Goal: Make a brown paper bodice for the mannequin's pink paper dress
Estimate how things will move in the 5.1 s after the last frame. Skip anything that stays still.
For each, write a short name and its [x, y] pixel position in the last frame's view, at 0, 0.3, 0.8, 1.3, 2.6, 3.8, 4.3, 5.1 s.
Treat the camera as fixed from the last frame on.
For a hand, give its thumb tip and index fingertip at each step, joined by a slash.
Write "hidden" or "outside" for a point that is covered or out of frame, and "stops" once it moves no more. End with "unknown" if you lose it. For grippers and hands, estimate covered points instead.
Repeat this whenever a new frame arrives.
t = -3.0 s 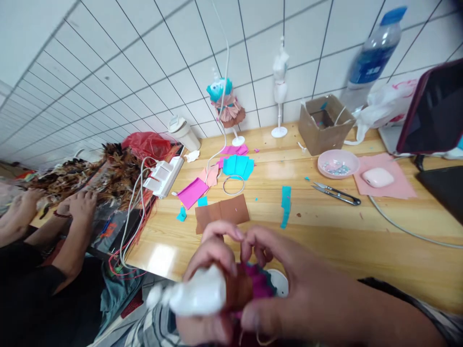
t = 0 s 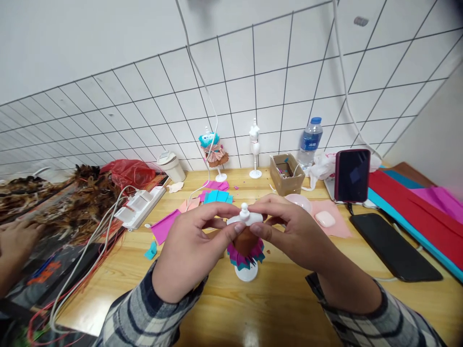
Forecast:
mannequin with brown bodice and pink paper skirt: [246, 243] [236, 237] [234, 226] [203, 201] [203, 219] [210, 224] [187, 219] [187, 231]
left hand: [245, 222]/[241, 215] [228, 217]/[224, 206] [233, 219]/[224, 204] [181, 187]/[175, 180] [174, 208]/[168, 213] [186, 215]/[178, 221] [154, 204]/[147, 213] [152, 221]/[167, 193]
right hand: [249, 228]/[241, 214] [246, 227]/[241, 199] [232, 244]/[231, 207] [243, 217]/[244, 205] [226, 243]/[221, 232] [227, 239]/[227, 230] [228, 239]/[224, 232] [243, 227]/[231, 221]

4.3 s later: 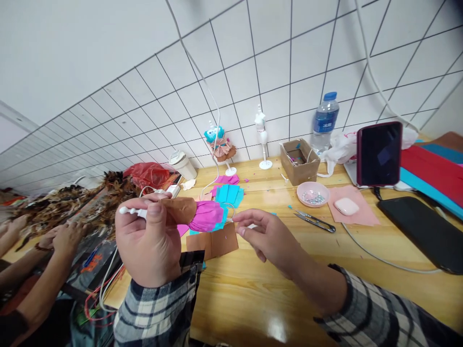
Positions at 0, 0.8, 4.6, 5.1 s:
mannequin with brown bodice and pink paper skirt: [194, 213] [196, 224] [206, 232] [206, 233]
left hand: [159, 200]/[154, 209] [160, 216]/[174, 189] unknown
right hand: [238, 231]/[233, 223] [252, 218]/[240, 213] [243, 229]/[243, 222] [243, 227]/[239, 214]

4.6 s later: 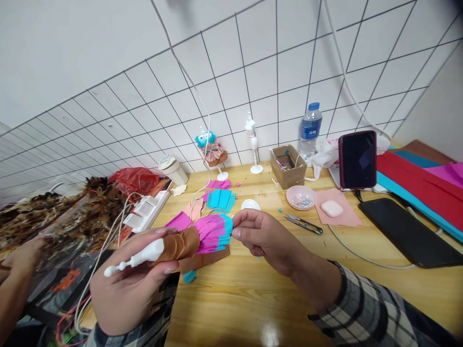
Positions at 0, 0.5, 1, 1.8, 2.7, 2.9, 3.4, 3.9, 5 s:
mannequin with brown bodice and pink paper skirt: [195, 240] [196, 241] [216, 268] [227, 281] [204, 210] [204, 208] [208, 210] [212, 201] [216, 204]
right hand: [233, 235]/[234, 228] [233, 233]/[230, 220] [236, 221]/[234, 230] [235, 236]/[236, 235] [234, 242]/[229, 246] [234, 242]/[230, 246] [234, 244]/[228, 246] [233, 246]/[228, 245] [237, 252]/[231, 253]

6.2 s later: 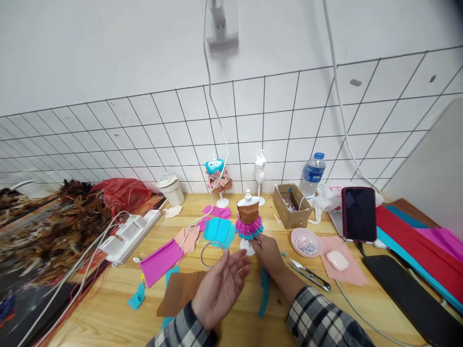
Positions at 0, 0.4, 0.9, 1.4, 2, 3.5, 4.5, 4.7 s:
mannequin with brown bodice and pink paper skirt: [249, 221] [243, 220] [243, 220] [243, 217] [244, 217] [239, 218] [249, 227] [250, 230]
left hand: [230, 252]/[245, 255] [235, 233]/[240, 238] [234, 231]/[236, 231] [241, 233]/[245, 235] [248, 235]/[245, 233] [226, 226]/[231, 226] [233, 240]/[237, 239] [241, 244]/[238, 241]
right hand: [251, 239]/[248, 244] [251, 238]/[246, 242] [250, 238]/[245, 241] [253, 239]/[247, 242] [252, 237]/[246, 240] [250, 237]/[244, 238] [248, 251]/[245, 258] [248, 252]/[246, 259]

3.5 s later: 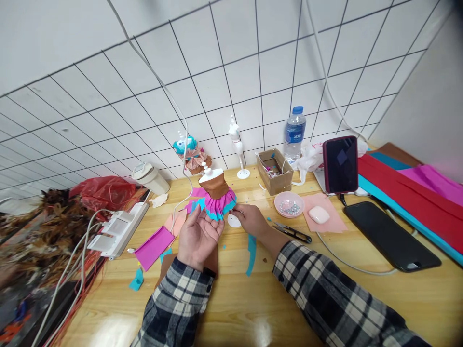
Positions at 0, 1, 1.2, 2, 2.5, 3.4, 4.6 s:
mannequin with brown bodice and pink paper skirt: [217, 195] [226, 202] [227, 205] [229, 202] [230, 201] [207, 188] [202, 193]
left hand: [201, 206]/[206, 205] [208, 218]/[212, 217] [215, 220]/[212, 218] [195, 216]/[210, 214] [200, 218]/[210, 216] [199, 215]/[212, 215] [186, 218]/[194, 215]
right hand: [232, 211]/[227, 213] [232, 224]/[231, 231] [233, 225]/[232, 231] unknown

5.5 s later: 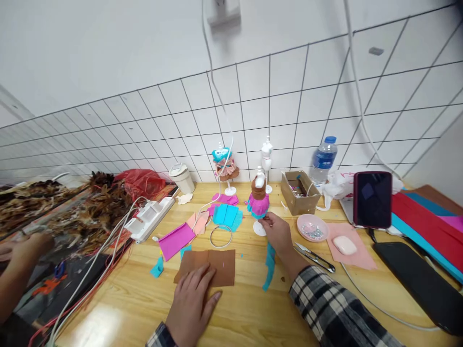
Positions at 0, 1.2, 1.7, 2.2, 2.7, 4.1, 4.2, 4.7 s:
mannequin with brown bodice and pink paper skirt: [258, 198] [257, 194] [258, 193] [263, 208] [233, 237] [231, 245] stops
brown paper sheet: [206, 267] [182, 278] stops
left hand: [218, 295]/[216, 270] [186, 217]/[184, 212] [189, 220]/[189, 220] [158, 210]/[154, 197] [233, 228]/[225, 200] [221, 232]/[222, 214] [220, 232]/[221, 213] [235, 243]/[227, 213]
right hand: [261, 220]/[258, 220] [281, 250]/[279, 250] [254, 214]/[258, 214] [248, 254]/[246, 266] [235, 281]/[230, 279] [238, 284]/[240, 294] stops

